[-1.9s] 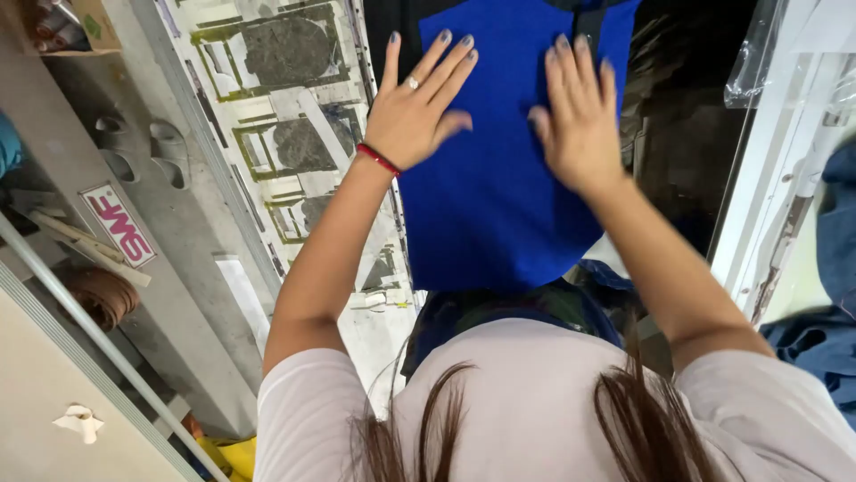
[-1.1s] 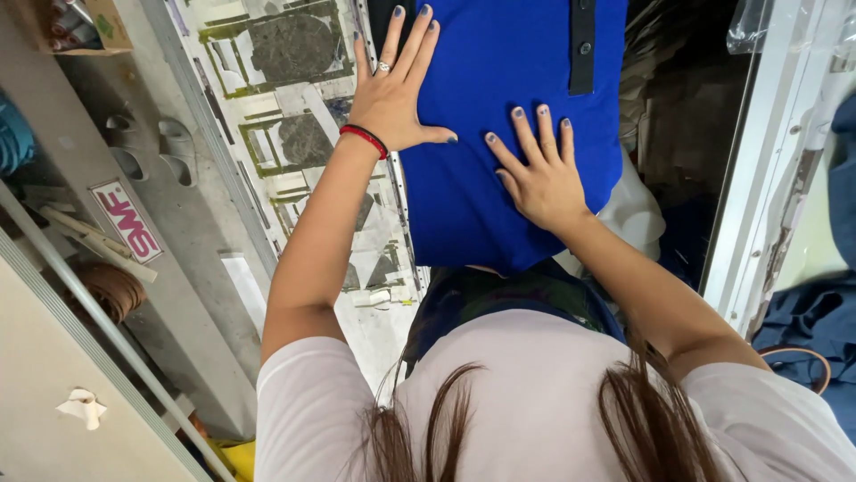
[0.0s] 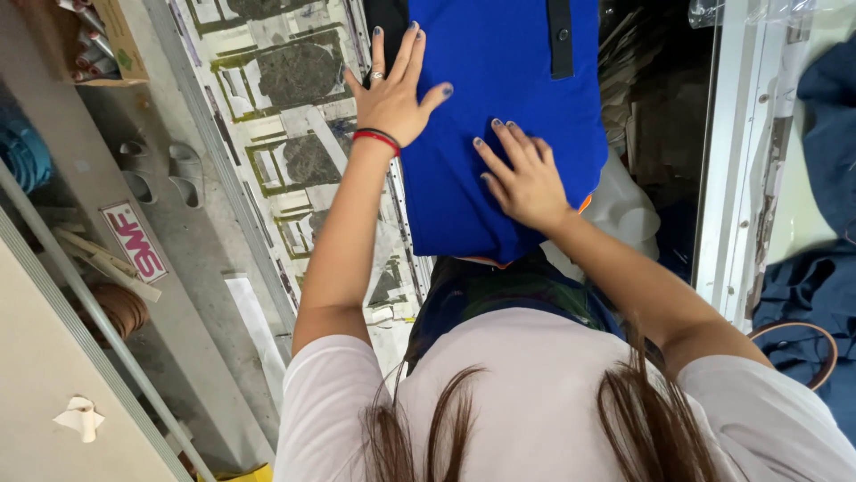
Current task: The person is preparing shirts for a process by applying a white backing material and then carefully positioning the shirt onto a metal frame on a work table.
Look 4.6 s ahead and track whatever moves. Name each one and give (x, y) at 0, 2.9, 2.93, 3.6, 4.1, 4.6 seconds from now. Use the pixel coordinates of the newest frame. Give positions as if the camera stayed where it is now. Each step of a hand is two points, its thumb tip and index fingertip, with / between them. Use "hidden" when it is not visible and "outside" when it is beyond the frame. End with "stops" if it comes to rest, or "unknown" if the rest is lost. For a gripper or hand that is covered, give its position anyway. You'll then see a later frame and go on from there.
royal blue polo shirt: (498, 110) (495, 129) (487, 128) (481, 91) stops
left hand: (450, 89)/(423, 32) (477, 104)/(429, 49) (483, 109)/(429, 49) (493, 91)/(434, 29) (509, 35)/outside (782, 300)/(852, 275)

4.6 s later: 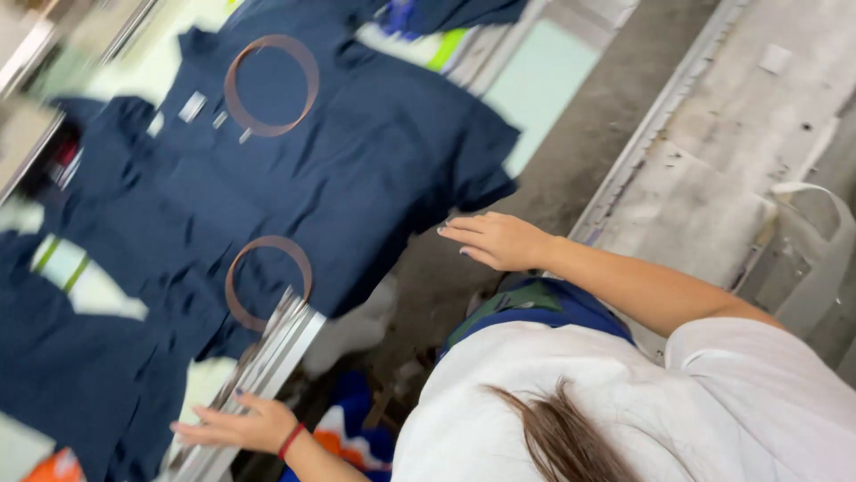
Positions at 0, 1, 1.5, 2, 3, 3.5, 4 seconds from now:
left hand: (240, 394)/(194, 407) outside outside outside outside outside outside
right hand: (464, 251)/(442, 233) (851, 213)/(847, 230) outside outside outside outside outside

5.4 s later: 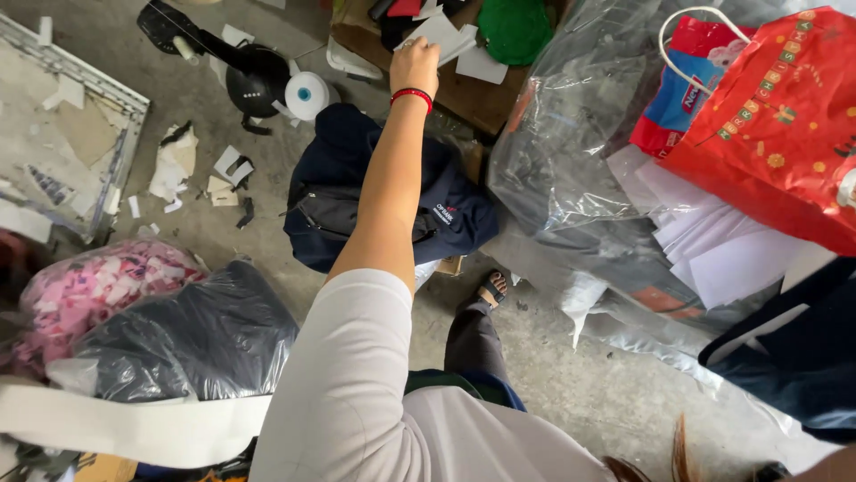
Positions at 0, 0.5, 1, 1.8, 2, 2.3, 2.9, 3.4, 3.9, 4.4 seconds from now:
white backing piece: (436, 37) (324, 144) (31, 177) outside outside outside outside outside outside outside
left hand: (418, 65)/(431, 61) (293, 167)/(304, 163) (43, 208)/(51, 195) outside outside outside outside outside outside outside

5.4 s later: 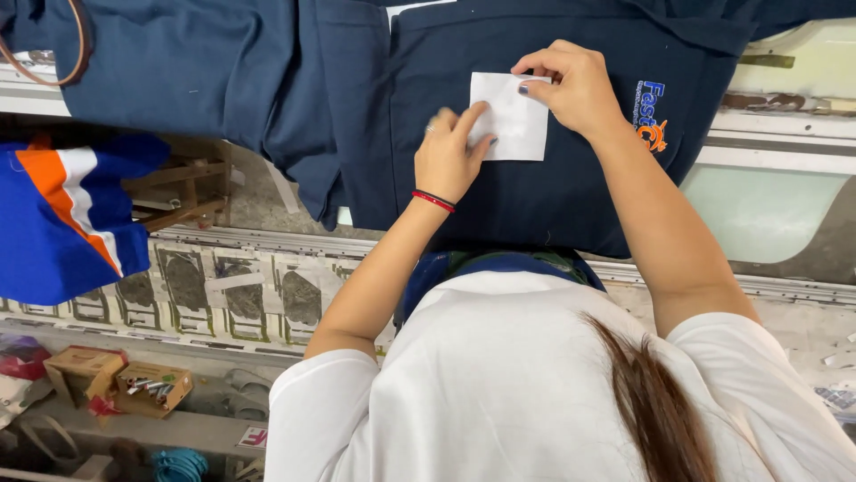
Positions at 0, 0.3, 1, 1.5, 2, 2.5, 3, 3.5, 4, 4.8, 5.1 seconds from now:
white backing piece: (510, 116) (510, 120) (511, 115) (513, 112) (515, 111) (508, 117) (520, 117) (521, 160) (429, 192) (116, 360) (103, 364)
left hand: (488, 135)/(482, 109) (494, 167)/(502, 118) (494, 147)/(497, 143) (493, 140)/(495, 122) (485, 136)/(490, 119) (486, 139)/(478, 89) (491, 129)/(489, 111) (474, 155)/(490, 148) (411, 199)/(391, 171) (111, 380)/(85, 380) (90, 385)/(65, 383)
right hand: (523, 86)/(514, 74) (514, 132)/(519, 114) (527, 146)/(522, 144) (530, 142)/(531, 126) (539, 141)/(555, 114) (513, 145)/(516, 81) (504, 138)/(517, 98) (505, 149)/(512, 148) (429, 194)/(416, 195) (109, 351)/(99, 342) (82, 349)/(83, 346)

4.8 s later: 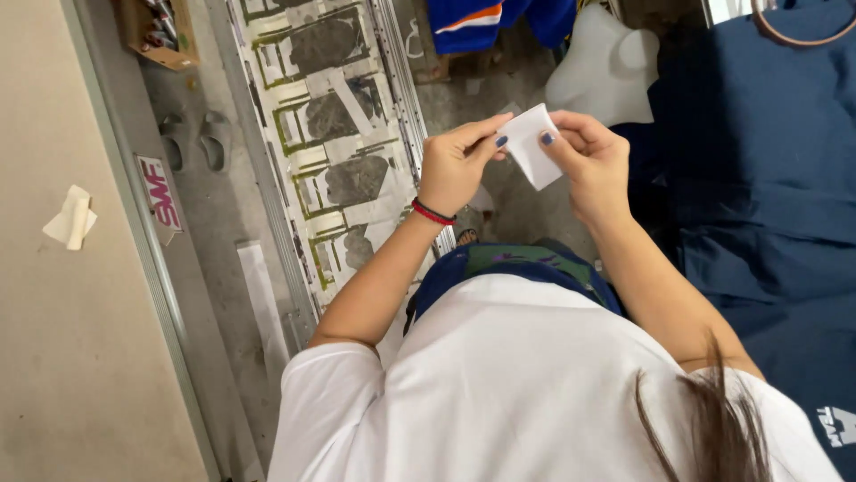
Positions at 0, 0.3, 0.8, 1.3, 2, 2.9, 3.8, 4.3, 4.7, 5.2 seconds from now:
white backing piece: (534, 146) (495, 117) outside outside outside outside outside outside outside outside
left hand: (497, 140)/(508, 118) (457, 103)/(471, 82) outside outside outside outside outside outside outside outside
right hand: (541, 136)/(546, 121) (503, 87)/(500, 85) outside outside outside outside outside outside outside outside

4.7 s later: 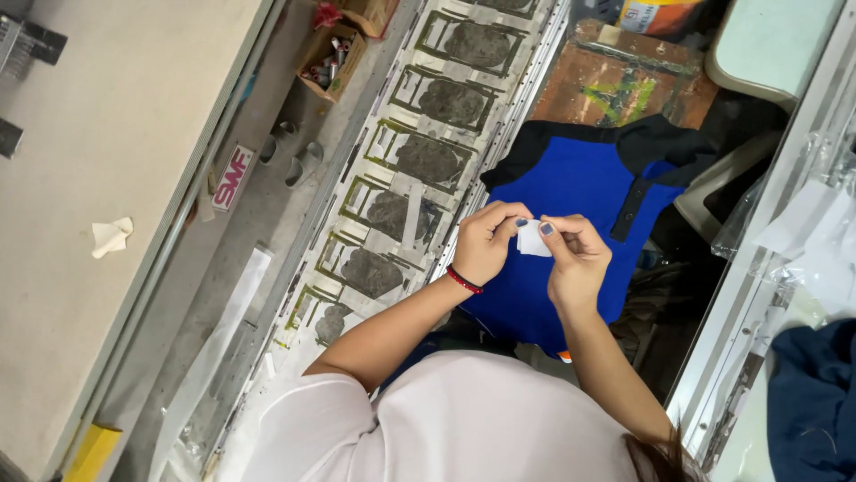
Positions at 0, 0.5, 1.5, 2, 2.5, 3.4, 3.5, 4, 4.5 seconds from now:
white backing piece: (534, 237) (522, 271) outside outside outside outside outside outside outside
left hand: (520, 214)/(531, 215) (517, 253)/(528, 257) outside outside outside outside outside outside outside
right hand: (542, 224)/(546, 219) (538, 270)/(543, 266) outside outside outside outside outside outside outside

